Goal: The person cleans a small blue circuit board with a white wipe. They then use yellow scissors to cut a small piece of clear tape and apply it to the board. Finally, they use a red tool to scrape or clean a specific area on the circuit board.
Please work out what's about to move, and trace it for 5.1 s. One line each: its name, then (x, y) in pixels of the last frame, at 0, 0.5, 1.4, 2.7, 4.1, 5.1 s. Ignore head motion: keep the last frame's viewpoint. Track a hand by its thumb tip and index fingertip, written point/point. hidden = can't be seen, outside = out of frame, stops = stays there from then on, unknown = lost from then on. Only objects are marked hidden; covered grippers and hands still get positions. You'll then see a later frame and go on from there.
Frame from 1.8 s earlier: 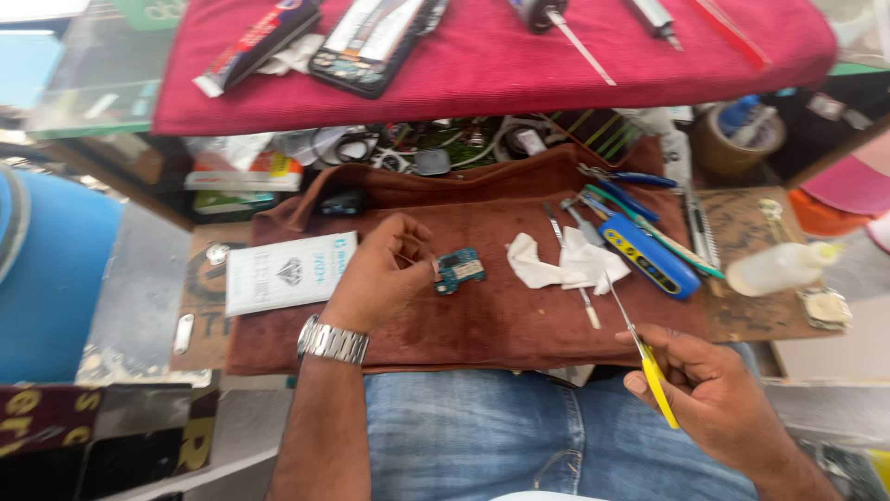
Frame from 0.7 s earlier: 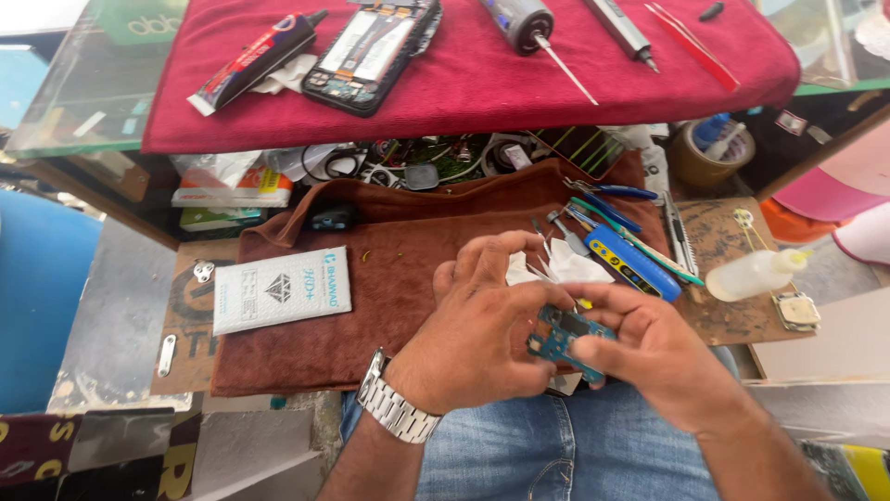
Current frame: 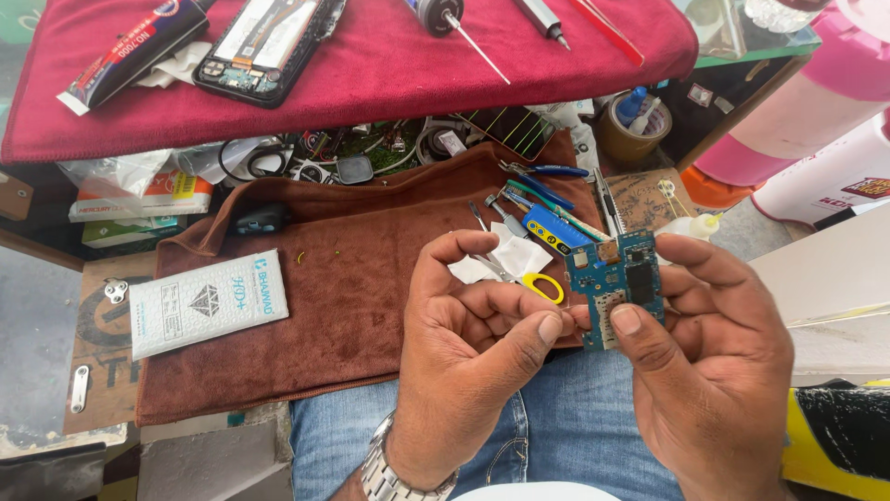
small blue circuit board: (616, 288) (610, 312) (605, 316) (595, 312) (574, 294) (574, 309)
left hand: (544, 317)/(495, 239) (531, 320)/(477, 285) (518, 314)/(462, 291) (518, 310)/(463, 297) (497, 290)/(450, 263) (506, 301)/(459, 266)
right hand: (631, 314)/(658, 243) (616, 328)/(655, 266) (612, 330)/(655, 263) (604, 326)/(640, 266) (587, 302)/(612, 257) (590, 315)/(608, 269)

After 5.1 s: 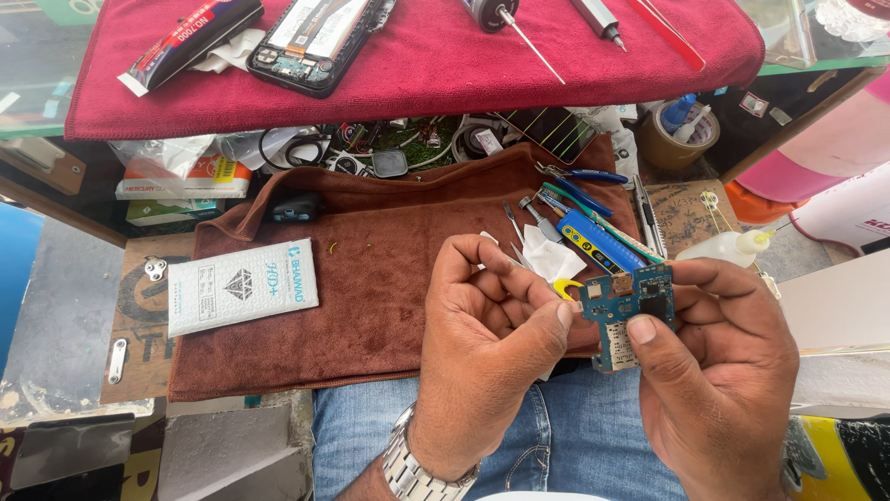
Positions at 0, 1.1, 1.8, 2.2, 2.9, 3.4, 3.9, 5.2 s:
small blue circuit board: (629, 315) (623, 318) (625, 315) (627, 315) (637, 318) (655, 307) (670, 307) (525, 294)
strip of clear tape: hidden hidden hidden hidden hidden hidden (608, 288) (593, 269)
left hand: (563, 301)/(511, 262) (564, 301)/(511, 259) (563, 301)/(518, 260) (553, 298)/(521, 267) (572, 303)/(532, 266) (530, 277)/(477, 230) (499, 250)/(475, 244) (544, 285)/(544, 263)
right hand: (647, 322)/(670, 275) (637, 328)/(666, 276) (642, 327)/(669, 273) (642, 324)/(675, 272) (649, 328)/(688, 292) (672, 312)/(696, 272) (689, 314)/(715, 265) (555, 328)/(563, 281)

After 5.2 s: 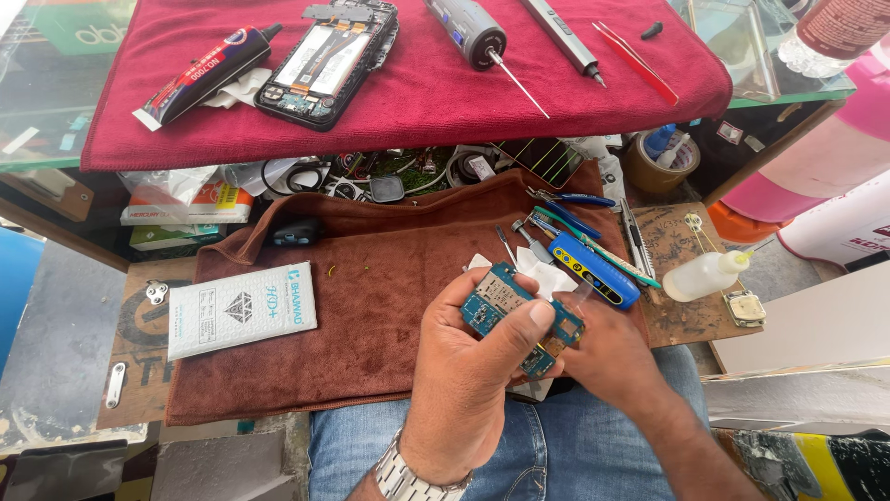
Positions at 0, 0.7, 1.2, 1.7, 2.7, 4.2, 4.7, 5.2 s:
small blue circuit board: (517, 317) (512, 301) (515, 306) (540, 321) (543, 324) (480, 278) (385, 250) (400, 254)
yellow-handled scissors: hidden (621, 358) (620, 400) (630, 398) (635, 397) (577, 315) stops
strip of clear tape: (580, 294) (581, 299) (588, 314) (622, 338) (627, 338) hidden hidden hidden
left hand: (534, 309)/(534, 288) (540, 306)/(536, 282) (556, 317)/(517, 273) (587, 344)/(553, 292) (588, 345)/(553, 300) (514, 287)/(485, 258) (412, 247)/(381, 222) (426, 250)/(395, 225)
right hand: (549, 350)/(556, 303) (617, 377)/(596, 321) (604, 448)/(610, 360) (615, 447)/(623, 358) (624, 443)/(630, 357) (577, 326)/(583, 315) (511, 378)/(510, 350) (622, 482)/(639, 424)

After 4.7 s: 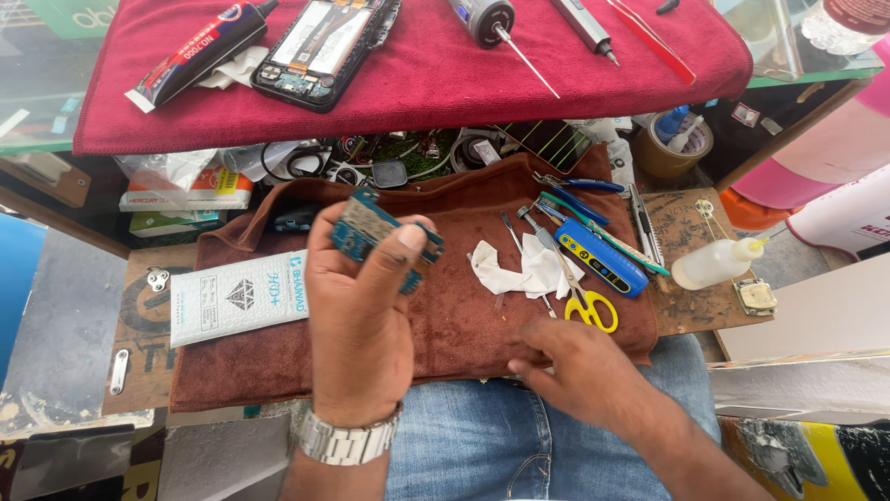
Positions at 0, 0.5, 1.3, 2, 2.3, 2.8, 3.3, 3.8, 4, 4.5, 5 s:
small blue circuit board: (378, 237) (395, 240) (390, 238) (396, 238) (397, 229) (420, 236) (489, 278) (512, 288) (513, 289) (514, 291) (522, 292)
red tweezers: (652, 39) (652, 39) (652, 39) (652, 39) (648, 33) (528, 277) (709, 256) (714, 268) (713, 269) (718, 268) (739, 286)
left hand: (406, 233)/(374, 207) (421, 236)/(389, 211) (420, 235)/(390, 208) (430, 235)/(402, 212) (431, 229)/(405, 208) (453, 236)/(421, 214) (544, 296)/(501, 248) (565, 311)/(517, 255) (566, 312)/(519, 256) (568, 314)/(520, 258) (572, 317)/(526, 257)
right hand: (511, 366)/(510, 337) (624, 470)/(641, 412) (652, 467)/(671, 428) (659, 83)/(688, 49) (689, 50)/(694, 55) (523, 287)/(526, 275) (705, 274)/(688, 260) (694, 284)/(678, 276) (696, 283)/(678, 276) (693, 284)/(679, 279) (699, 295)/(704, 275)

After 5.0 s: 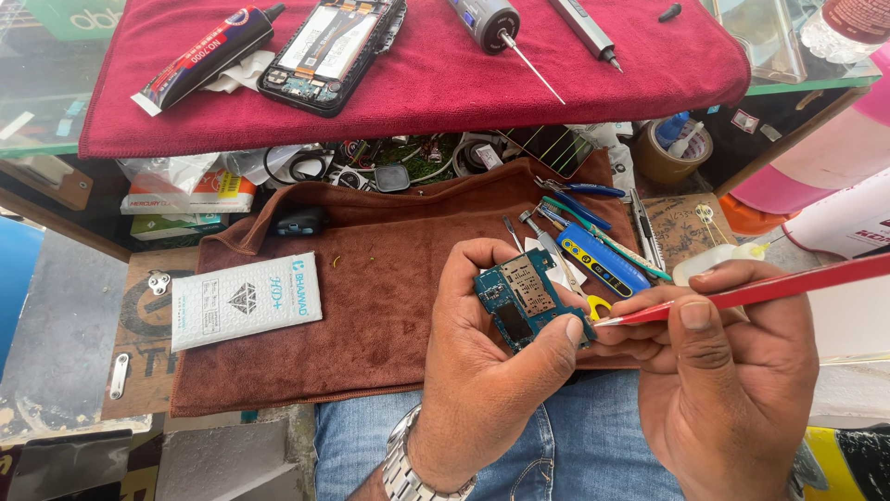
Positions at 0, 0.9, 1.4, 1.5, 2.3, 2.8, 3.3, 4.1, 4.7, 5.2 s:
small blue circuit board: (526, 298) (528, 297) (468, 261) (432, 270) (426, 283) stops
yellow-handled scissors: (590, 302) (590, 302) (590, 302) (590, 302) (586, 309) (585, 311) (646, 352) (590, 308) (616, 306) (616, 306)
red tweezers: (744, 294) (742, 294) (749, 287) (731, 297) (644, 325) (574, 358) (582, 364) (580, 348) (665, 316) (675, 307)
left hand: (574, 322)/(528, 262) (574, 321)/(530, 267) (480, 285)/(463, 247) (443, 284)/(429, 248) (574, 291)/(593, 287) (576, 307)/(580, 281) (590, 315)/(593, 285) (562, 293)/(572, 276) (568, 301)/(569, 290) (430, 289)/(411, 257)
right hand: (700, 302)/(704, 282) (695, 299)/(702, 283) (703, 289)/(689, 287) (693, 297)/(677, 286) (609, 329)/(607, 302) (586, 328)/(596, 293) (646, 369)/(623, 328) (584, 324)/(594, 289) (655, 301)/(640, 301) (666, 302)/(665, 291)

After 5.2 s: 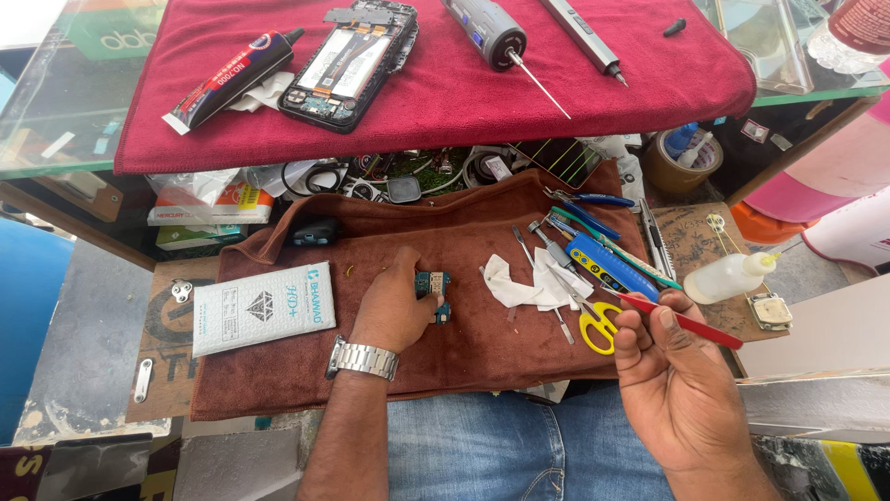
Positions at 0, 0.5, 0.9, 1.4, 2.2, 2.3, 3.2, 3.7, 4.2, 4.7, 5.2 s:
small blue circuit board: (432, 292) (554, 300) (576, 323) (523, 286) (550, 302) (556, 302) (488, 283) (459, 308) stops
red tweezers: (676, 319) (754, 339) (782, 331) (762, 255) (741, 324) (770, 351) (717, 336) (762, 316) (779, 327) (794, 330) (792, 417)
left hand: (439, 300)/(421, 268) (553, 302)/(532, 259) (597, 336)/(566, 286) (537, 300)/(491, 237) (563, 318)/(516, 250) (567, 321)/(531, 262) (478, 301)/(470, 252) (576, 352)/(584, 326) (631, 392)/(639, 369) (620, 374)/(625, 361) (621, 366)/(607, 351)
right hand: (671, 314)/(670, 303) (736, 337)/(742, 327) (753, 340)/(771, 312) (740, 254)/(731, 269) (823, 340)/(718, 290) (830, 341)/(735, 323) (694, 333)/(696, 293) (729, 336)/(732, 284) (743, 349)/(741, 288) (756, 353)/(764, 306) (721, 387)/(767, 386)

